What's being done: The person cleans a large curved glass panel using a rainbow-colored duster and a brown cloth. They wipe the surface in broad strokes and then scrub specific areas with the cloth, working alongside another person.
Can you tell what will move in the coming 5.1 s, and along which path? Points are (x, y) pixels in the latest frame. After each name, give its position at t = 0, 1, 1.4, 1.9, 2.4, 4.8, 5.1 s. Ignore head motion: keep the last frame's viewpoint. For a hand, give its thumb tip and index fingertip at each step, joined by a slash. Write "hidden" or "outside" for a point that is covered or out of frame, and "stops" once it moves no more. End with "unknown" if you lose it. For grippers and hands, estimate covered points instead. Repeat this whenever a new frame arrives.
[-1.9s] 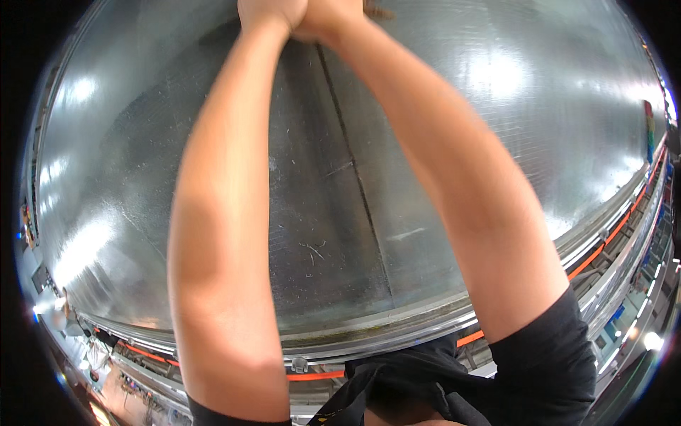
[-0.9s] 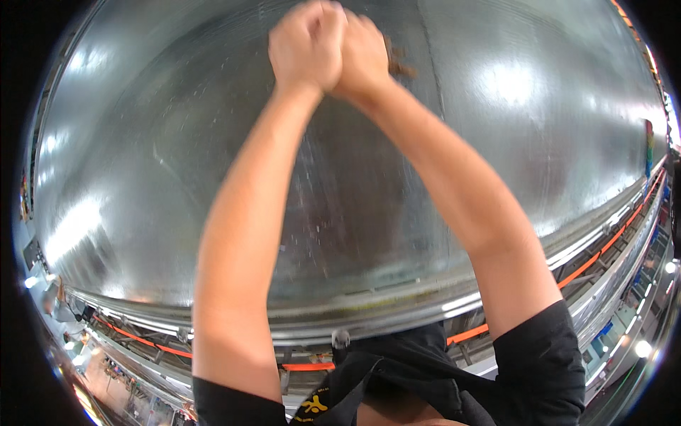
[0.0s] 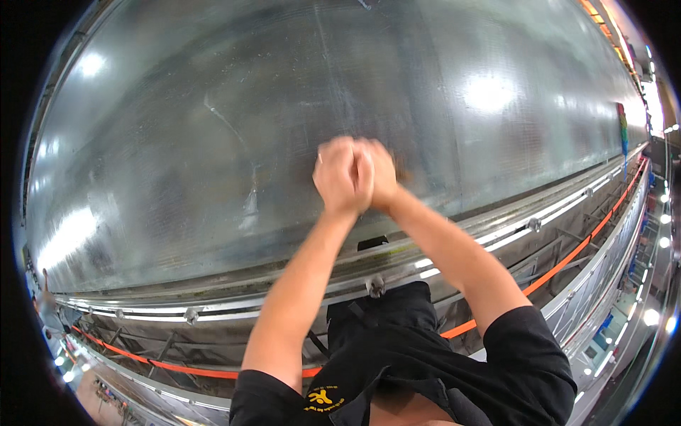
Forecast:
brown cloth: (399, 170) (433, 157) (431, 58) (464, 177) (453, 99) (394, 202) (373, 104)
left hand: (365, 152)/(363, 154) (409, 128)/(402, 131) (414, 20)/(400, 28) (452, 148)/(443, 147) (438, 65)/(426, 74) (361, 191)/(358, 191) (334, 67)/(333, 72)
right hand: (342, 173)/(343, 163) (377, 144)/(381, 135) (373, 42)/(384, 33) (410, 156)/(416, 137) (400, 78)/(410, 68) (340, 206)/(339, 197) (310, 100)/(314, 88)

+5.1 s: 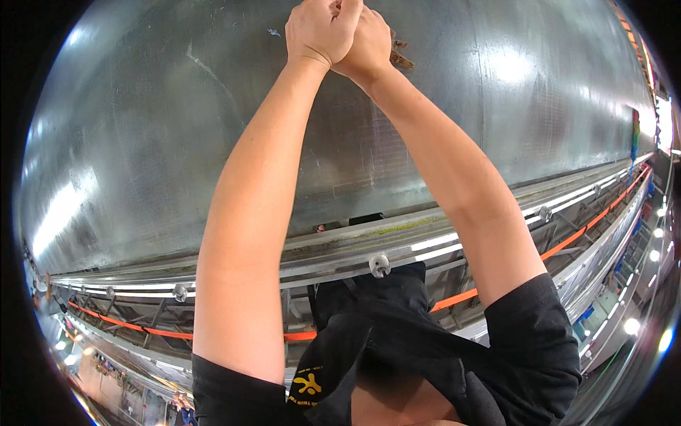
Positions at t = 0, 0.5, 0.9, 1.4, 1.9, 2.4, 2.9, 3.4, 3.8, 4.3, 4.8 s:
brown cloth: (398, 53) (414, 164) (415, 181) (402, 177) (389, 174) (369, 30) (364, 168) outside (310, 159) (247, 2) (255, 80)
left hand: (357, 6)/(353, 12) (382, 141)/(378, 140) (382, 164)/(377, 163) outside (357, 164)/(351, 162) outside (322, 145)/(317, 145) outside (261, 153)/(262, 153) outside (209, 67)/(218, 66)
right hand: (320, 42)/(327, 29) (349, 156)/(354, 150) (349, 176)/(352, 169) outside (328, 173)/(328, 159) (290, 14)/outside (302, 161)/(303, 154) outside (258, 164)/(257, 151) (194, 17)/(199, 3) (212, 95)/(213, 74)

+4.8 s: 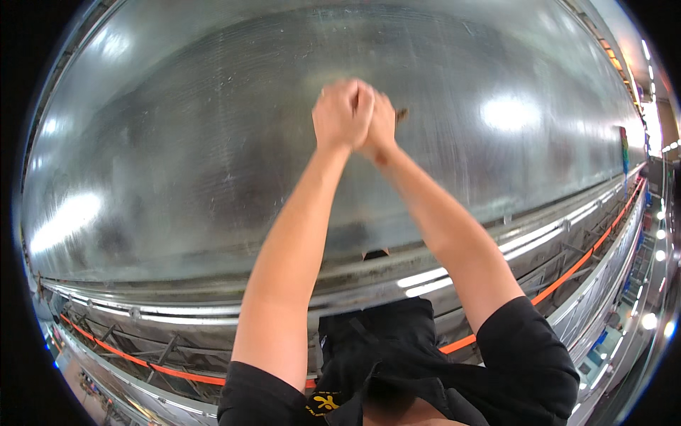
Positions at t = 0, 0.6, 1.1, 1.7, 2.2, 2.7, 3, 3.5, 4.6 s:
brown cloth: (399, 114) (346, 56) (345, 114) (311, 105) (311, 109) (295, 162) (270, 40) (265, 220) (211, 200)
left hand: (371, 90)/(368, 93) (298, 23)/(302, 29) (304, 92)/(306, 97) (266, 72)/(273, 77) (260, 89)/(267, 94) (249, 141)/(253, 144) (223, 18)/(230, 26) (223, 211)/(226, 210) (170, 201)/(174, 203)
right hand: (342, 117)/(346, 99) (282, 61)/(286, 47) (288, 120)/(289, 108) (253, 105)/(255, 90) (250, 121)/(253, 107) (241, 164)/(242, 154) (215, 50)/(221, 35) (223, 222)/(224, 211) (180, 215)/(178, 208)

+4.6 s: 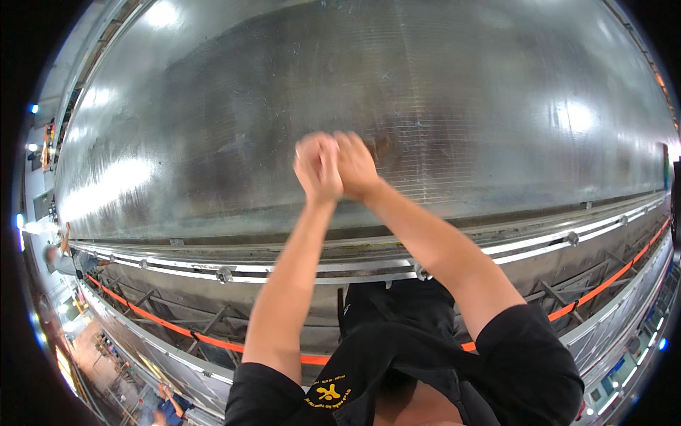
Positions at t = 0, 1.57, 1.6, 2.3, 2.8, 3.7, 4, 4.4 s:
brown cloth: (380, 147) (439, 21) (438, 18) (504, 186) (509, 40) (395, 92) (390, 5) (372, 163)
left hand: (332, 141)/(335, 144) outside outside (493, 161)/(488, 161) (496, 13)/(493, 15) (351, 66)/(352, 70) outside (336, 149)/(335, 148)
right hand: (325, 163)/(325, 154) (375, 14)/(381, 2) (375, 6)/outside (458, 170)/(462, 159) (471, 15)/(481, 11) (340, 73)/(342, 65) (335, 4)/outside (325, 159)/(328, 154)

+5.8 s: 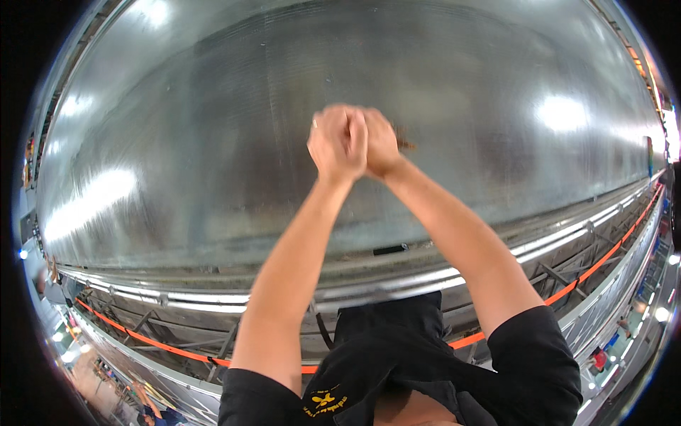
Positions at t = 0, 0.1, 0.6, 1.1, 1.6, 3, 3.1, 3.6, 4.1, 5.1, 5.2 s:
brown cloth: (401, 138) (381, 86) (369, 58) (369, 166) (368, 65) (388, 157) (378, 154) (361, 110) (377, 105) (385, 197) (369, 233)
left hand: (357, 117)/(356, 118) (334, 54)/(337, 59) (323, 35)/(326, 43) (328, 135)/(328, 137) (323, 38)/(327, 46) (364, 131)/(362, 136) (345, 118)/(344, 125) (321, 82)/(322, 89) (337, 72)/(338, 81) (343, 185)/(343, 185) (330, 219)/(329, 221)
right hand: (337, 137)/(339, 125) (316, 87)/(319, 73) (307, 66)/(311, 50) (314, 157)/(317, 143) (306, 70)/(312, 57) (334, 144)/(344, 137) (325, 135)/(337, 131) (310, 115)/(315, 106) (320, 109)/(325, 99) (325, 197)/(328, 183) (313, 225)/(315, 216)

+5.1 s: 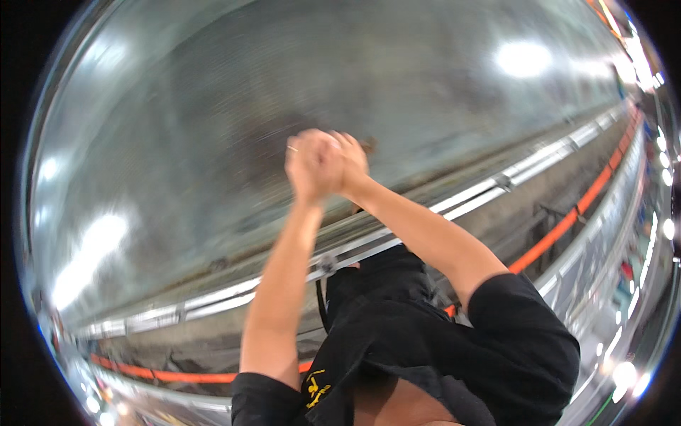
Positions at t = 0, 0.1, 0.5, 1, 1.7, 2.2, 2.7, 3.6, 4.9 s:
brown cloth: (366, 146) (360, 180) (286, 15) (326, 64) (274, 18) (291, 161) (238, 71) (229, 190) (176, 179)
left hand: (326, 140)/(326, 142) (321, 173)/(320, 175) outside/(241, 4) (296, 56)/(296, 62) (221, 2)/(227, 10) (251, 165)/(253, 165) (194, 58)/(202, 61) (191, 187)/(196, 188) (143, 174)/(150, 174)
right hand: (311, 163)/(311, 150) (307, 191)/(306, 181) (228, 28)/(235, 17) (281, 84)/(288, 66) (218, 37)/(225, 25) (250, 182)/(251, 173) (196, 89)/(199, 80) (202, 202)/(199, 196) (154, 189)/(155, 182)

